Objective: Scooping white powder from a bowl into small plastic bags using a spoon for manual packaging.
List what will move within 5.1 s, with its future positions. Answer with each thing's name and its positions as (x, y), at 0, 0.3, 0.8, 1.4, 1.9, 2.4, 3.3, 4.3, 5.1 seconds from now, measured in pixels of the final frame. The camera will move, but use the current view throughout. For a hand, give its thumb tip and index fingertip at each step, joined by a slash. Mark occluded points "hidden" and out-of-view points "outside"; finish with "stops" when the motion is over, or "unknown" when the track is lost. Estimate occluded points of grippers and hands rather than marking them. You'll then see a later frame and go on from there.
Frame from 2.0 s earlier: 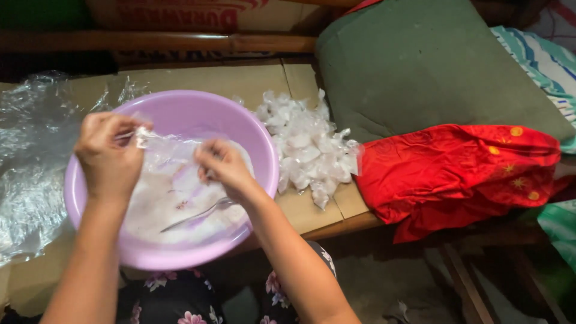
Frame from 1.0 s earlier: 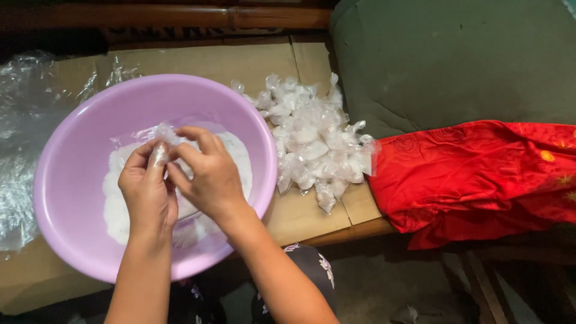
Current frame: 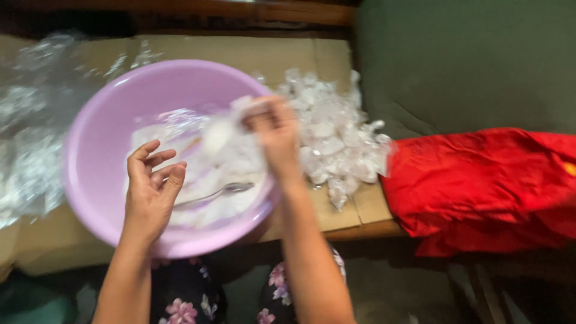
small clear plastic bag: (176, 121) (176, 121) (176, 121) (176, 125) (132, 82) (114, 109) (175, 168) (123, 249) (79, 199)
left hand: (179, 170)/(155, 148) (76, 204)/(50, 190) (100, 178)/(99, 170) (154, 117)/(154, 120) (120, 47)/(118, 49) (100, 51)/(99, 52) (189, 150)/(188, 146) (151, 209)/(151, 206) (11, 182)/(28, 181)
right hand: (251, 114)/(248, 110) (282, 108)/(298, 86) (237, 148)/(236, 133) (234, 148)/(234, 132) (217, 140)/(217, 138) (183, 152)/(187, 149) (199, 153)/(208, 140) (158, 204)/(176, 180) (204, 161)/(203, 155)

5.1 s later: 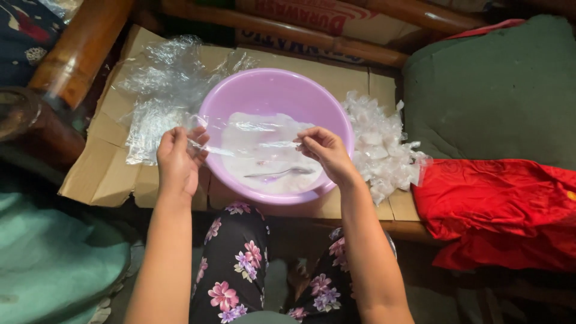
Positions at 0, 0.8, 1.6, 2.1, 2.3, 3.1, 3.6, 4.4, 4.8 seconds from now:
metal spoon: (280, 173) (280, 173) (280, 173) (309, 124) (282, 132) (317, 128) (306, 102) (275, 170) (275, 170)
small clear plastic bag: (248, 137) (278, 139) (63, 143) (138, 165) (161, 163) (269, 151) (273, 156) (242, 116) (282, 112)
left hand: (176, 127)/(183, 129) (268, 128)/(267, 134) (45, 161)/(39, 156) (123, 160)/(123, 160) (164, 151)/(162, 149) (277, 134)/(276, 133) (270, 130)/(272, 132) (267, 143)/(255, 127) (266, 118)/(271, 108)
right hand: (301, 138)/(300, 134) (288, 144)/(293, 139) (262, 171)/(254, 175) (321, 111)/(319, 116) (293, 123)/(293, 130) (332, 112)/(332, 114) (322, 90)/(318, 88) (245, 120)/(249, 90) (280, 142)/(278, 148)

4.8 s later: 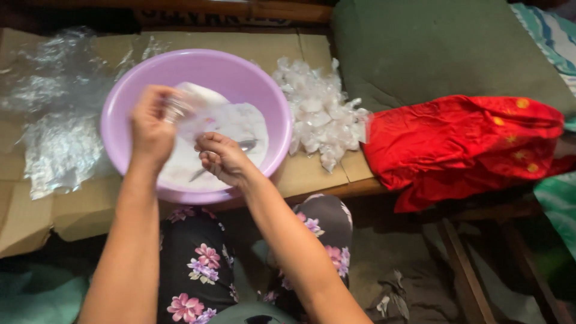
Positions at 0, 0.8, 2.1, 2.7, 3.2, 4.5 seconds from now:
small clear plastic bag: (192, 101) (180, 146) (200, 114) (199, 116) hidden hidden
left hand: (175, 111)/(176, 99) (163, 138)/(170, 126) (204, 119)/(193, 106) (202, 121)/(174, 101) (179, 144)/(152, 116) (254, 146)/(239, 103)
right hand: (205, 133)/(206, 140) (204, 163)/(201, 155) (210, 112)/(212, 108) (198, 112)/(196, 109) (277, 79)/(284, 60) (186, 103)/(175, 99)

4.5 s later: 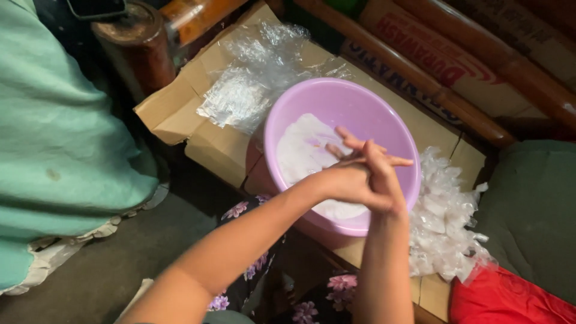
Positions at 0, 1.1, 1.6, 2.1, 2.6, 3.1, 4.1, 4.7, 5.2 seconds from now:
small clear plastic bag: hidden hidden hidden (287, 55) (311, 151) (348, 172) (342, 161) (342, 156) (339, 157)
left hand: (401, 210)/(406, 165) (323, 108)/(325, 95) (229, 84)/(216, 73) (283, 41)/(279, 31) (307, 155)/(314, 137) unknown
right hand: (377, 136)/(361, 125) (387, 140)/(400, 119) (362, 154)/(377, 134) (368, 141)/(380, 122) (317, 157)/(322, 140) (355, 172)/(358, 174) (353, 161)/(354, 159) (349, 152)/(351, 149) (348, 151)/(348, 150)

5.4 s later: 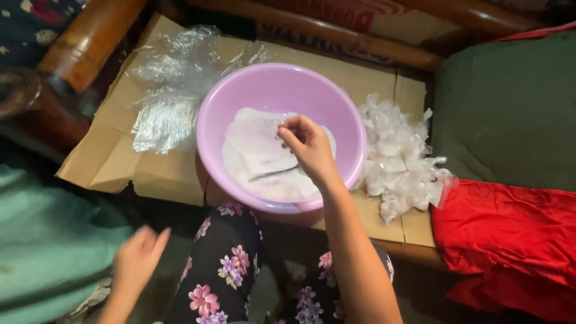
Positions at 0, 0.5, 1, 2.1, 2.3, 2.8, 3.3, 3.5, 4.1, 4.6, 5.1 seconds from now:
metal spoon: (283, 171) (283, 171) (286, 170) (310, 134) (345, 117) (283, 127) (335, 121) (342, 128) (291, 98) (317, 143) (289, 158)
small clear plastic bag: (275, 135) (280, 124) hidden (132, 149) (154, 145) (198, 147) (260, 137) (252, 134) (270, 144) (233, 134) (276, 132)
left hand: (167, 239)/(153, 253) (265, 118)/(262, 119) unknown
right hand: (281, 133)/(281, 130) (292, 126)/(294, 120) (274, 165)/(268, 165) (312, 135)/(307, 123) (359, 101)/(350, 107) (297, 121)/(290, 122) (366, 111)/(355, 113) (369, 120)/(358, 120) (297, 91)/(300, 94) (330, 137)/(332, 138) (266, 139)/(278, 135)

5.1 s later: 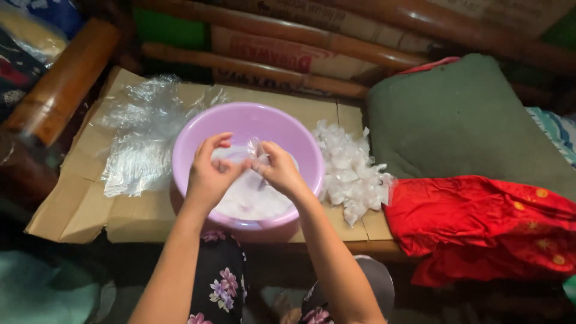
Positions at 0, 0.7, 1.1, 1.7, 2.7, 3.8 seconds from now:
small clear plastic bag: (252, 157) (278, 203) (240, 174) (257, 143) (273, 150) hidden
left hand: (246, 166)/(232, 142) (264, 187)/(272, 181) (237, 188)/(242, 180) (258, 143)/(258, 138) (272, 162)/(269, 132) (131, 163)/(128, 167)
right hand: (243, 164)/(253, 159) (257, 186)/(256, 180) (244, 171)/(242, 164) (261, 149)/(264, 144) (280, 144)/(280, 143) (270, 157)/(270, 150)

